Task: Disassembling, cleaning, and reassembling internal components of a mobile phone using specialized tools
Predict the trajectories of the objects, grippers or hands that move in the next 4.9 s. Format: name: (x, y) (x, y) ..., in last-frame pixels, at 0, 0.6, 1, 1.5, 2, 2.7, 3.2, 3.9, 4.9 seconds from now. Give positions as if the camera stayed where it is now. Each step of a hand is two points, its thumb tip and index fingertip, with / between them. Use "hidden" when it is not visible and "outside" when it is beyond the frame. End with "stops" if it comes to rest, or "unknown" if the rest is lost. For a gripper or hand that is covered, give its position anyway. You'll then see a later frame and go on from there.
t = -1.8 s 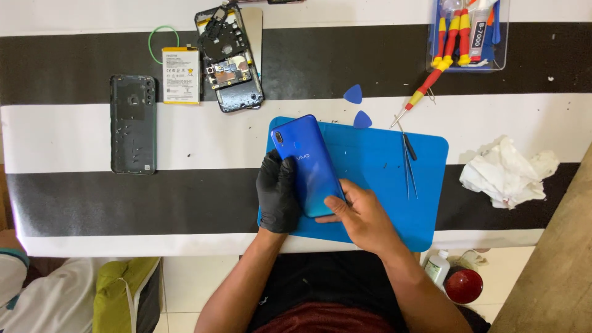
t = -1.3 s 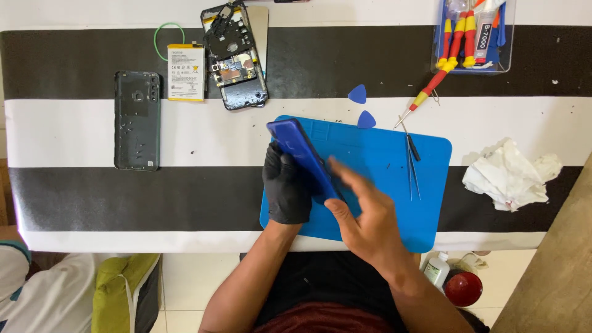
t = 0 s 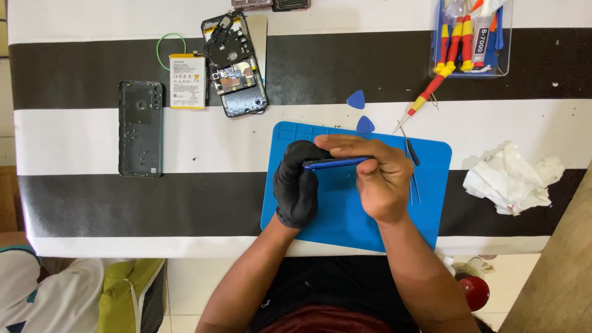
blue Vivo smartphone: (337, 163) (307, 146) (325, 145) (331, 147) (344, 147) (329, 162) (330, 161) (329, 139) (338, 148)
left hand: (306, 154)/(314, 153) (269, 127)/(274, 121) (323, 145)/(323, 130) (318, 137)/(325, 138) (330, 155)/(338, 132) (314, 150)/(313, 135) (338, 154)/(329, 136) (297, 131)/(308, 128) (313, 140)/(327, 138)
right hand: (372, 164)/(332, 155) (331, 161)/(324, 152) (339, 151)/(342, 140) (329, 147)/(334, 141) (344, 154)/(347, 140) (369, 168)/(359, 157) (328, 173)/(331, 147) (342, 139)/(348, 129) (344, 150)/(351, 135)

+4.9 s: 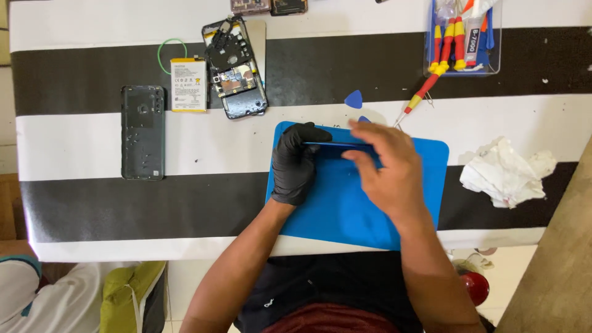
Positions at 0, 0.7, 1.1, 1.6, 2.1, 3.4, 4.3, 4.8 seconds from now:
blue Vivo smartphone: (338, 146) (347, 147) (346, 145) (346, 149) (335, 141) (343, 145) (368, 133) (339, 118)
left hand: (312, 139)/(326, 137) (315, 141)/(323, 139) (315, 138)/(324, 137) (311, 139)/(314, 137) (287, 130)/(285, 122) (304, 141)/(298, 133) (340, 159)/(336, 146) (319, 140)/(315, 137)
right hand: (343, 148)/(350, 134) (383, 145)/(378, 142) (377, 139)/(372, 141) (374, 155)/(373, 148) (367, 162)/(362, 141) (393, 156)/(382, 147) (371, 140)/(373, 129) (341, 155)/(348, 173)

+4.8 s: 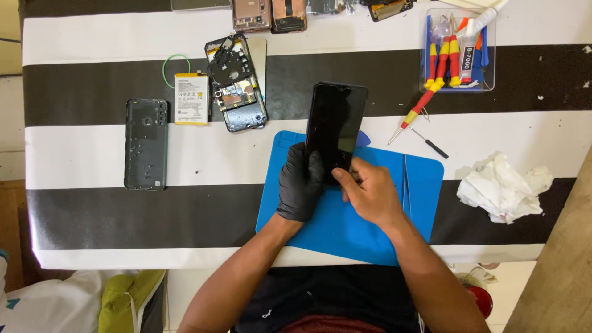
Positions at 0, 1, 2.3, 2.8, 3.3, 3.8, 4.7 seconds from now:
blue Vivo smartphone: (335, 132) (352, 137) (283, 74) (306, 71) (348, 57) (347, 56) (352, 56)
pair of blue triangular pry picks: (363, 139) (363, 139) (363, 139) (363, 139) (363, 139) (363, 139) (357, 125)
blue silicone work mat: (350, 199) (350, 199) (342, 189) (344, 195) stops
left hand: (316, 153)/(312, 150) (301, 137)/(304, 128) (256, 106)/(258, 86) (263, 106)/(266, 88) (272, 108)/(277, 92) (320, 138)/(326, 119) (358, 136)/(354, 109)
right hand: (337, 169)/(344, 186) (359, 157)/(354, 147) (288, 96)/(295, 91) (312, 93)/(328, 75) (355, 77)/(370, 64) (357, 75)/(377, 74) (413, 104)/(413, 94)

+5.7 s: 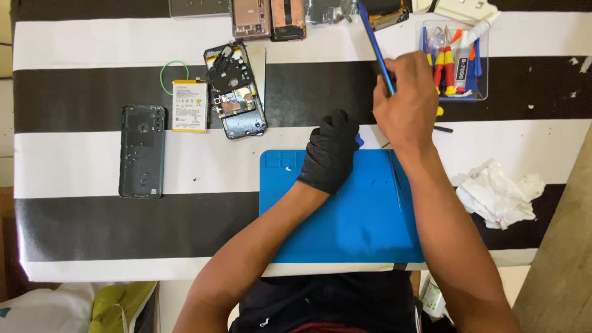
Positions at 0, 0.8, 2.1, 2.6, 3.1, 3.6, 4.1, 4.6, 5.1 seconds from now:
blue Vivo smartphone: (376, 48) (362, 68) (379, 72) stops
crumpled white tissue: (497, 194) (497, 194) (497, 194) (497, 194) (497, 194) (497, 194) (497, 194) (497, 194) (482, 185)
pair of blue triangular pry picks: (359, 140) (353, 139) (348, 134) (359, 151) (417, 164) (436, 155) stops
metal tweezers: (395, 180) (395, 180) (395, 180) (395, 180) (395, 180) (395, 180) (392, 173) (372, 186) (372, 186)
left hand: (348, 130)/(347, 129) (352, 139)/(348, 122) (348, 134)/(351, 115) (365, 157)/(357, 143) (339, 149)/(346, 136) (291, 144)/(302, 129) (284, 175)/(287, 158) (276, 183)/(281, 177) (294, 200)/(291, 175)
right hand: (383, 75)/(389, 69) (345, 98)/(380, 64) (371, 84)/(406, 63) (370, 153)/(368, 147) (425, 173)/(428, 157) (422, 161)/(422, 157) (393, 177)/(401, 170) (433, 179)/(454, 170) (481, 184)/(485, 170)

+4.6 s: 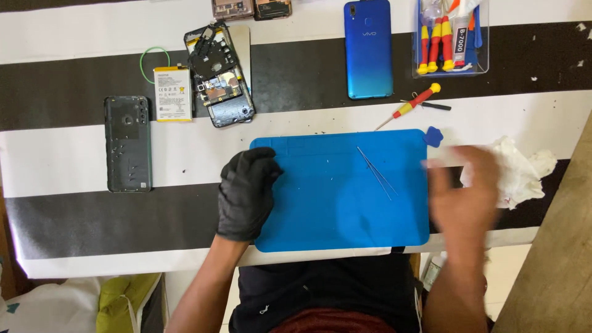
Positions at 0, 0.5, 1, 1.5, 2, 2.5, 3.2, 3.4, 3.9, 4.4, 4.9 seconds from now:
crumpled white tissue: (514, 171) (481, 165) (356, 129) (260, 144) (283, 129) (242, 144) (213, 184) (286, 121) (345, 132) (440, 162) (415, 151)
metal tweezers: (376, 172) (376, 172) (376, 172) (376, 172) (376, 172) (376, 172) (376, 172) (376, 172) (376, 172) (373, 160) (356, 139)
left hand: (267, 172)/(271, 166) (287, 189)/(282, 164) (315, 192)/(315, 162) (316, 193)/(312, 168) (324, 189)/(313, 162) (316, 192)/(299, 162) (316, 185)/(293, 151) (314, 202)/(289, 166) (318, 202)/(296, 166) (361, 198)/(409, 181) (332, 145)/(345, 133)
right hand: (431, 161)/(452, 151) (481, 164)/(486, 149) (365, 133)/(361, 117) (278, 138)/(263, 130) (302, 143)/(289, 126) (265, 146)/(244, 143) (236, 187)/(211, 184) (313, 133)/(285, 120) (363, 137)/(341, 131) (442, 162)/(439, 142) (417, 153)/(402, 144)

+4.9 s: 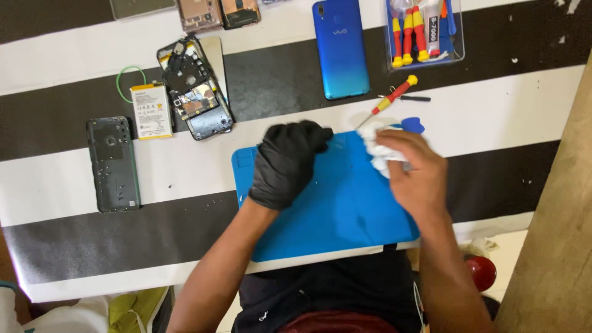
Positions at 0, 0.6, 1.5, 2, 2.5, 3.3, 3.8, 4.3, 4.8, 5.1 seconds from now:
crumpled white tissue: (383, 151) (338, 140) (385, 131) (383, 130) (384, 133) (387, 147) (378, 142) stops
metal tweezers: (333, 141) (284, 109) (257, 107) (257, 107) (257, 107) (257, 107) (266, 109) (274, 110) (283, 111) hidden
left hand: (312, 148)/(323, 134) (297, 116)/(308, 93) (314, 123)/(311, 90) (313, 123)/(312, 93) (310, 124)/(310, 92) (307, 128)/(307, 93) (308, 124)/(301, 86) (309, 123)/(306, 92) (310, 124)/(303, 105) (309, 124)/(302, 104)
right hand: (392, 150)/(374, 143) (335, 157)/(328, 147) (369, 148)/(370, 132) (369, 148)/(369, 132) (370, 148)/(370, 135) (385, 152)/(384, 143) (378, 149)/(373, 143) stops

